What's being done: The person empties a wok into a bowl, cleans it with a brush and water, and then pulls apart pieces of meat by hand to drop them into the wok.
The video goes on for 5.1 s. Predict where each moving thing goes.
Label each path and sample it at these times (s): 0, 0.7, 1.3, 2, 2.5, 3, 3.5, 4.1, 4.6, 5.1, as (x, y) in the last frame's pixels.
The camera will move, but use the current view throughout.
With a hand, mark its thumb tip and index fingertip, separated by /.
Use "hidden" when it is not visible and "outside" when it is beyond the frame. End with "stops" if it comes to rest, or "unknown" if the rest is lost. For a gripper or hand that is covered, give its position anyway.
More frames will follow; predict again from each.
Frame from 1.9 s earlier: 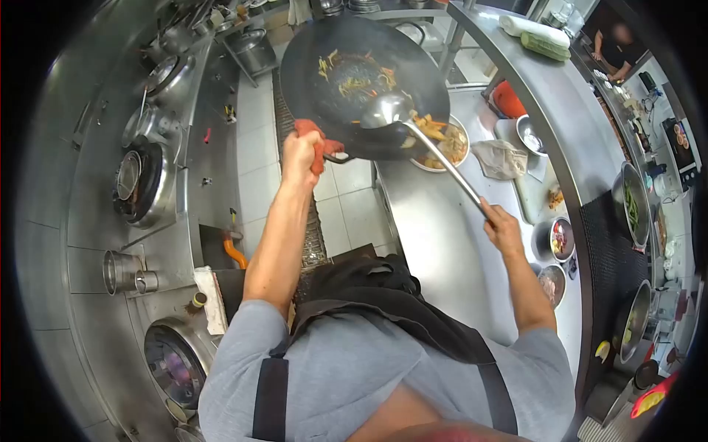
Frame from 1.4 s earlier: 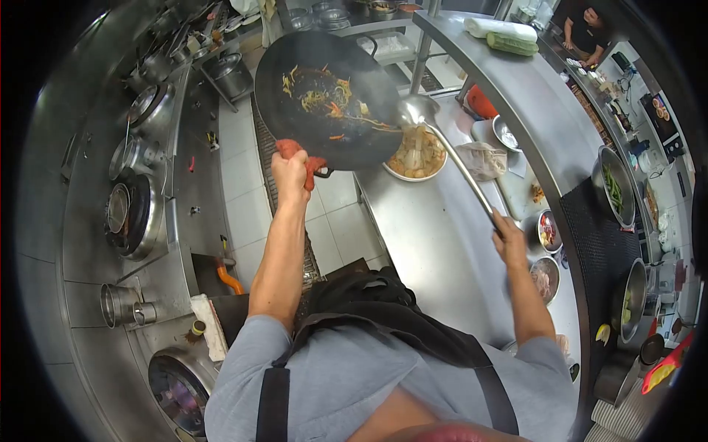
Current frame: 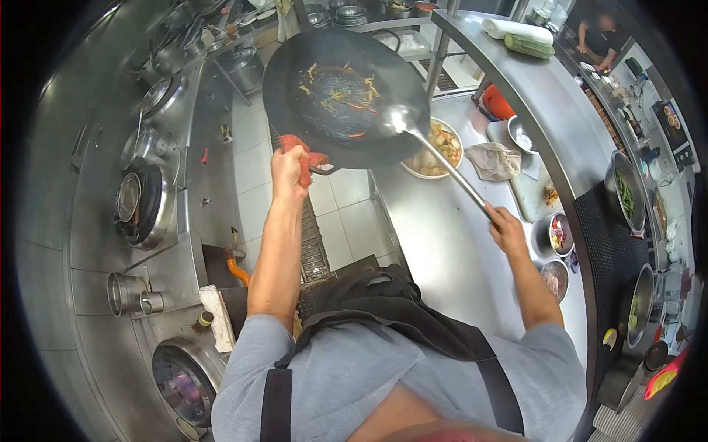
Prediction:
black wok: (344, 98) (340, 101) (341, 95) (340, 92) (321, 96) (229, 223) (182, 369) (178, 383) stops
long steel ladle with wooden grip: (445, 165) (422, 132) (407, 132) (434, 143) (490, 177) (434, 201) (208, 303) (142, 360) (166, 419) outside
red-orange cloth: (302, 156) (297, 161) (301, 151) (303, 149) (291, 154) (215, 319) (181, 422) (181, 408) (221, 438) (249, 440)
left hand: (306, 156)/(305, 150) (298, 161)/(298, 152) (301, 150)/(300, 142) (302, 146)/(299, 140) (290, 147)/(282, 146) (214, 307)/(211, 308) (206, 415)/(205, 417) (199, 394)/(198, 395) (231, 418)/(238, 424) (256, 418)/(259, 426)
right hand: (493, 225)/(487, 204) (463, 195)/(456, 169) (457, 201)/(451, 174) (478, 214)/(474, 189) (529, 246)/(527, 223) (429, 270)/(434, 253) (258, 339)/(255, 330) (161, 347)/(157, 347) (159, 404)/(159, 406) (190, 439)/(189, 437)

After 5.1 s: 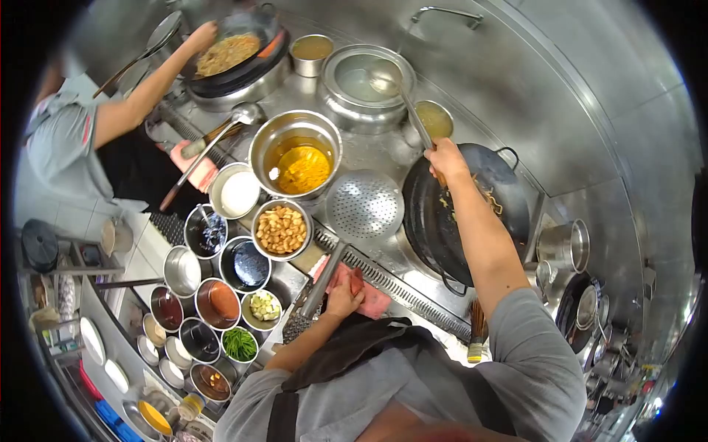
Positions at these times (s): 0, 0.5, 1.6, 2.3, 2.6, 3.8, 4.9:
long steel ladle with wooden grip: (416, 119) (483, 184) (453, 131) (489, 189) (517, 250) (491, 288) (463, 269)
bamboo wok brush: (477, 331) (477, 331) (477, 331) (477, 331) (477, 331) (530, 280) (544, 259)
left hand: (363, 290)/(349, 270) (360, 291)/(343, 267) (357, 289)/(347, 266) (367, 294)/(349, 266) (405, 289)/(397, 264) (468, 309)/(464, 298) (417, 332)/(416, 323)
right hand: (430, 152)/(431, 149) (504, 223)/(497, 215) (473, 189)/(476, 166) (514, 238)/(503, 222) (523, 297)/(524, 278) (524, 315)/(530, 297) (540, 285)/(548, 274)

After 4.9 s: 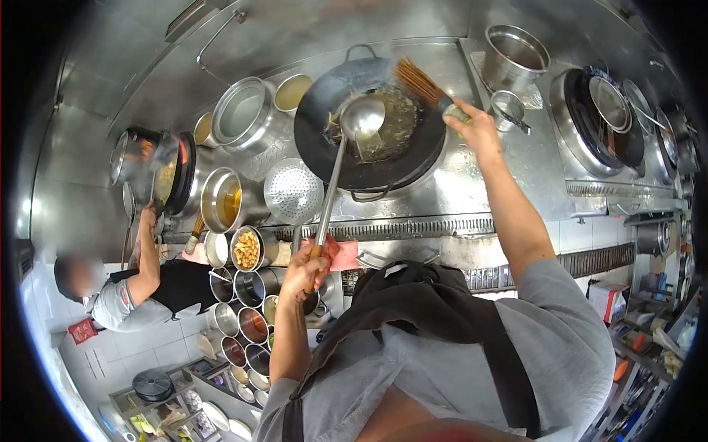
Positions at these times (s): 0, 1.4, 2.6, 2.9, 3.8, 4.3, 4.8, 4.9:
long steel ladle with wooden grip: (335, 180) (470, 181) stops
bamboo wok brush: (431, 94) (400, 114) (341, 103) (386, 106) (359, 130) (362, 142) (385, 143) (401, 111)
left hand: (325, 261)/(327, 253) (384, 188)/(378, 197) (362, 191)/(354, 198) stops
right hand: (448, 121)/(456, 102) (409, 111)/(408, 101) (352, 114)/(355, 108) (398, 112)/(395, 105) (382, 137)/(376, 122) (382, 143)/(379, 131) (412, 147)/(407, 139) (420, 114)/(417, 109)

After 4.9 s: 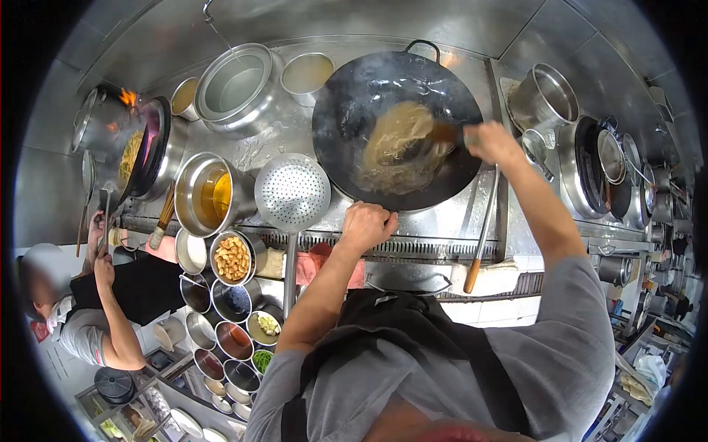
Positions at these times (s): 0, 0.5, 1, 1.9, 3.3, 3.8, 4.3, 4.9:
black wok: (397, 131) (398, 132) (397, 133) (403, 134) (413, 156) (404, 152) (417, 145) (401, 151)
red-orange cloth: (314, 260) (314, 260) (314, 260) (327, 257) (360, 233) (312, 221) (338, 255) (349, 229)
bamboo wok brush: (451, 135) (453, 129) (436, 104) (385, 159) (501, 240) (456, 264) (450, 252) (517, 237)
left hand: (395, 216)/(382, 221) (393, 217)/(382, 221) (396, 216)/(382, 222) (333, 266)/(313, 253) (370, 232)/(366, 229) (325, 228)/(328, 218) (354, 269)/(338, 243) (361, 233)/(361, 230)
right hand: (473, 145)/(468, 138) (477, 139)/(472, 132) (449, 121)/(449, 106) (415, 171)/(410, 152) (514, 267)/(520, 245) (470, 284)/(468, 259) (464, 266)/(457, 243) (516, 266)/(525, 248)

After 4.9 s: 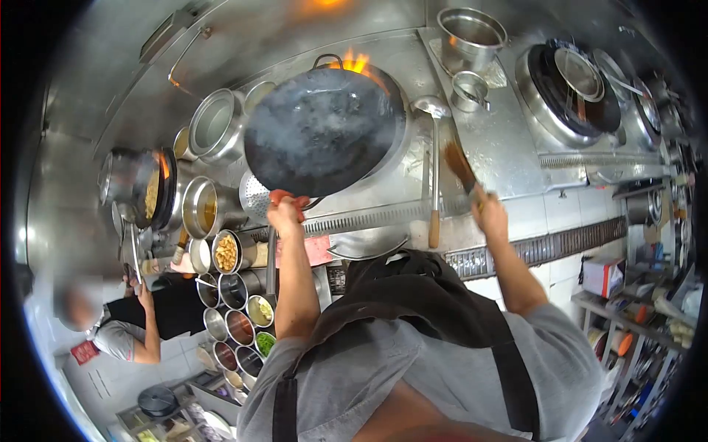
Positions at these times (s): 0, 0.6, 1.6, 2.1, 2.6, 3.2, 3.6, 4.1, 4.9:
black wok: (322, 131) (327, 119) stops
long steel ladle with wooden grip: (435, 166) (447, 156) (219, 132) (273, 131) (371, 93) (466, 169) (461, 176) (455, 171) (444, 163)
red-orange cloth: (288, 201) (302, 197) (276, 247) (284, 244) (284, 243) (312, 200) (310, 191) (304, 189) (256, 169)
bamboo wok brush: (464, 175) (454, 195) (454, 195) (454, 195) (454, 195) (454, 195) (454, 195) (437, 161) (344, 122)
left hand: (291, 200)/(290, 197) (296, 182)/(308, 185) (294, 245)/(280, 241) (298, 244)/(283, 242) (294, 243)/(283, 238) (299, 181)/(311, 184) (300, 174)/(313, 178) (312, 186)/(309, 179) (266, 169)/(269, 163)
right hand: (474, 205)/(478, 184) (452, 207)/(456, 211) (216, 137)/(218, 137) (280, 139)/(283, 137) (387, 132)/(385, 114) (491, 224)/(486, 204) (476, 217)/(478, 207) (453, 195)/(459, 175) (353, 111)/(352, 107)

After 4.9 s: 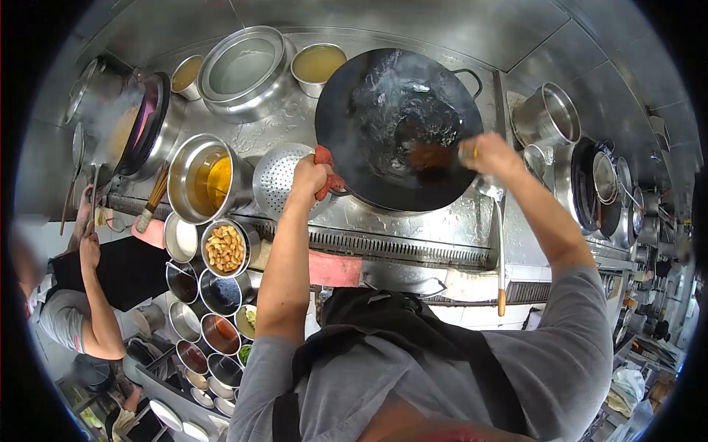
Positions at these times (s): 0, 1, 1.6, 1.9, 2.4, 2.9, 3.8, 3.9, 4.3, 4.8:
black wok: (398, 129) (399, 129) (401, 127) (400, 127) (399, 126) (394, 133) (416, 147) (414, 150) (407, 132) (408, 130)
red-orange cloth: (326, 171) (324, 167) (325, 168) (324, 167) (320, 166) (318, 198) (343, 232) (350, 224) (385, 215) (392, 218)
bamboo wok brush: (442, 157) (412, 117) (423, 83) (411, 167) (379, 152) (478, 206) (451, 205) (506, 178) (477, 92) (477, 113)
left hand: (331, 171)/(333, 163) (327, 166)/(330, 160) (327, 164)/(329, 157) (326, 166)/(328, 161) (324, 164)/(325, 157) (320, 196)/(321, 185) (342, 229)/(333, 208) (354, 221)/(354, 213) (387, 209)/(385, 203) (392, 212)/(388, 210)
right hand: (467, 157)/(462, 149) (438, 127)/(438, 124) (434, 111)/(440, 98) (442, 185)/(437, 167) (406, 172)/(406, 152) (501, 240)/(502, 222) (476, 235)/(474, 216) (513, 207)/(520, 194) (485, 101)/(486, 99) (494, 141)/(489, 120)

